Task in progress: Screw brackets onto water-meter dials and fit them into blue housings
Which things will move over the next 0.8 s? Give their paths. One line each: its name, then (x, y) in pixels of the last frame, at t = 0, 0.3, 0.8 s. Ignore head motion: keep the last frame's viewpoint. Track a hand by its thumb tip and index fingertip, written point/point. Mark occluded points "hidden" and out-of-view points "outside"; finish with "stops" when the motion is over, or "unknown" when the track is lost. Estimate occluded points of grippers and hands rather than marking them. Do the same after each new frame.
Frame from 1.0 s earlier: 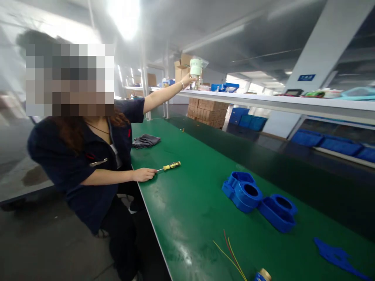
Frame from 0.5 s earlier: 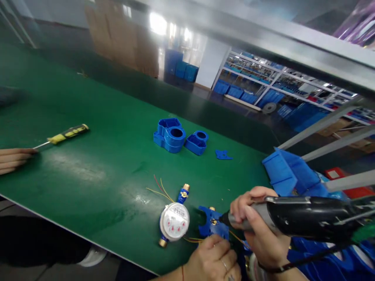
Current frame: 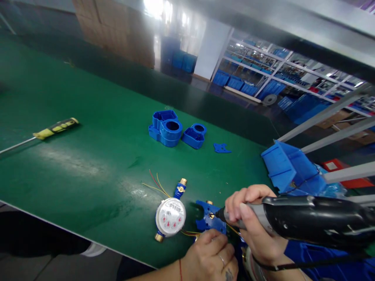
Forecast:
right hand: (241, 200)/(248, 202) (243, 200)/(251, 203) (244, 202)/(249, 190)

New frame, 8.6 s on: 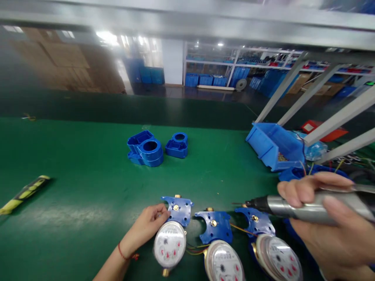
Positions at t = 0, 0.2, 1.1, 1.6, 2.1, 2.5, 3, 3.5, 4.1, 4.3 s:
black and silver electric screwdriver: (328, 208) (294, 173) (255, 160) outside outside hidden outside (346, 189) outside outside
water meter with white dial: (170, 244) (169, 244) (169, 242) (167, 246) (165, 250) (165, 250) (173, 246) (181, 240) (209, 174) (223, 183)
flat blue bracket: (178, 209) (178, 210) (177, 209) (173, 204) (173, 204) (173, 204) (178, 210) (180, 206) (202, 161) (213, 167)
left hand: (172, 212)/(161, 222) (172, 212)/(162, 222) (167, 208)/(162, 218) (207, 224)/(205, 206) (222, 220)/(222, 215) (222, 225)/(222, 227) (171, 258)/(178, 226) (188, 250)/(183, 219) (212, 182)/(207, 166) (226, 193)/(220, 174)
right hand: (324, 193)/(312, 178) (267, 169)/(267, 162) (240, 157)/(241, 154) outside unknown

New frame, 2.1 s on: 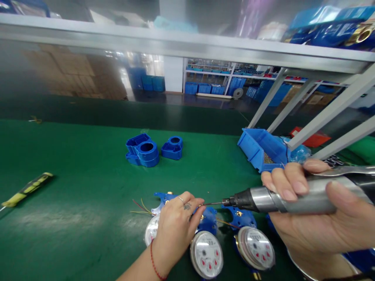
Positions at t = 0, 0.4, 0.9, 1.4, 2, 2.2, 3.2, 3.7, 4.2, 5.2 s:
black and silver electric screwdriver: (322, 194) (330, 206) (312, 195) (265, 164) (303, 150) (307, 151) (262, 139) (248, 141) (243, 142) (238, 144)
water meter with white dial: (154, 231) (154, 231) (161, 231) (169, 226) (199, 173) (211, 181) (219, 187) stops
flat blue bracket: (166, 198) (166, 198) (169, 204) (172, 200) (195, 161) (205, 167) (210, 173) stops
left hand: (203, 207)/(205, 204) (204, 212)/(205, 215) (160, 245)/(168, 214) (175, 237)/(172, 210) (203, 180)/(199, 166) (215, 190)/(210, 174) (219, 199)/(224, 187) stops
right hand: (332, 187)/(312, 173) (332, 195)/(313, 185) (325, 186)/(309, 176) (252, 161)/(248, 152) (290, 141)/(296, 136) (291, 147)/(298, 139) (250, 140)/(248, 136) (233, 142)/(234, 139) (228, 144)/(229, 141) (222, 147)/(227, 146)

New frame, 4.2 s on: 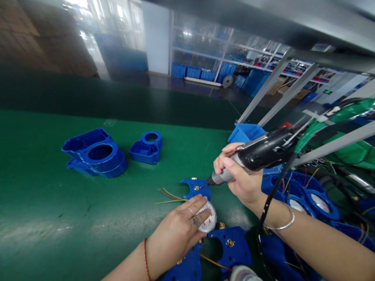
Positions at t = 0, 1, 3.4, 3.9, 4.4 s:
black and silver electric screwdriver: (249, 158) (240, 160) hidden hidden hidden
water meter with white dial: (205, 216) (205, 217) hidden hidden (210, 227)
right hand: (224, 159)/(226, 153) (214, 162)/(221, 161) unknown

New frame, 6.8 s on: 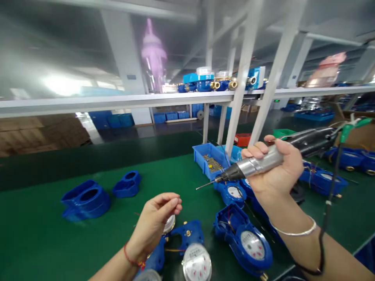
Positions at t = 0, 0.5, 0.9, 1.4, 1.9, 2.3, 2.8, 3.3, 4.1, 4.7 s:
black and silver electric screwdriver: (278, 155) (239, 161) (235, 164) (224, 169) (179, 162) (171, 166) (170, 168) (165, 169) stops
water meter with white dial: (168, 223) hidden hidden hidden (160, 218) (165, 217) stops
small metal screw: (179, 201) (161, 213) (159, 214) (136, 215) hidden hidden hidden hidden hidden hidden
left hand: (180, 199)/(177, 198) (159, 217)/(160, 212) (159, 218)/(159, 214) (161, 222)/(159, 199) (165, 273)/(162, 228) (175, 264)/(170, 220) (176, 259)/(171, 222) (175, 260)/(170, 220) (175, 264)/(170, 220) (169, 262)/(170, 221)
right hand: (277, 142)/(268, 141) (221, 156)/(223, 150) (215, 159)/(219, 153) (193, 170)/(197, 161) (150, 167)/(152, 163) (149, 170)/(150, 167) (149, 172)/(151, 169) (143, 174)/(146, 164) (141, 177)/(145, 172) (141, 179)/(144, 175)

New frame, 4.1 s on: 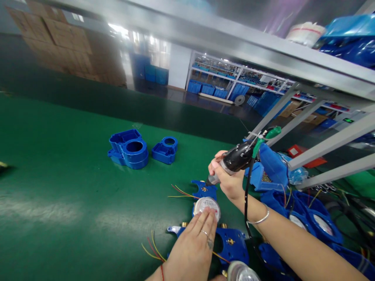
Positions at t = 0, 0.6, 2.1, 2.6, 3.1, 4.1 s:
small blue meter housing: (165, 151) (165, 151) (165, 151) (165, 151) (174, 161) (241, 270)
left hand: (224, 279)/(217, 220) (216, 271)/(217, 221) unknown
right hand: (213, 163)/(218, 158) (211, 165)/(215, 161) (221, 162)/(223, 163) (223, 170)/(221, 166) outside outside/(269, 255)

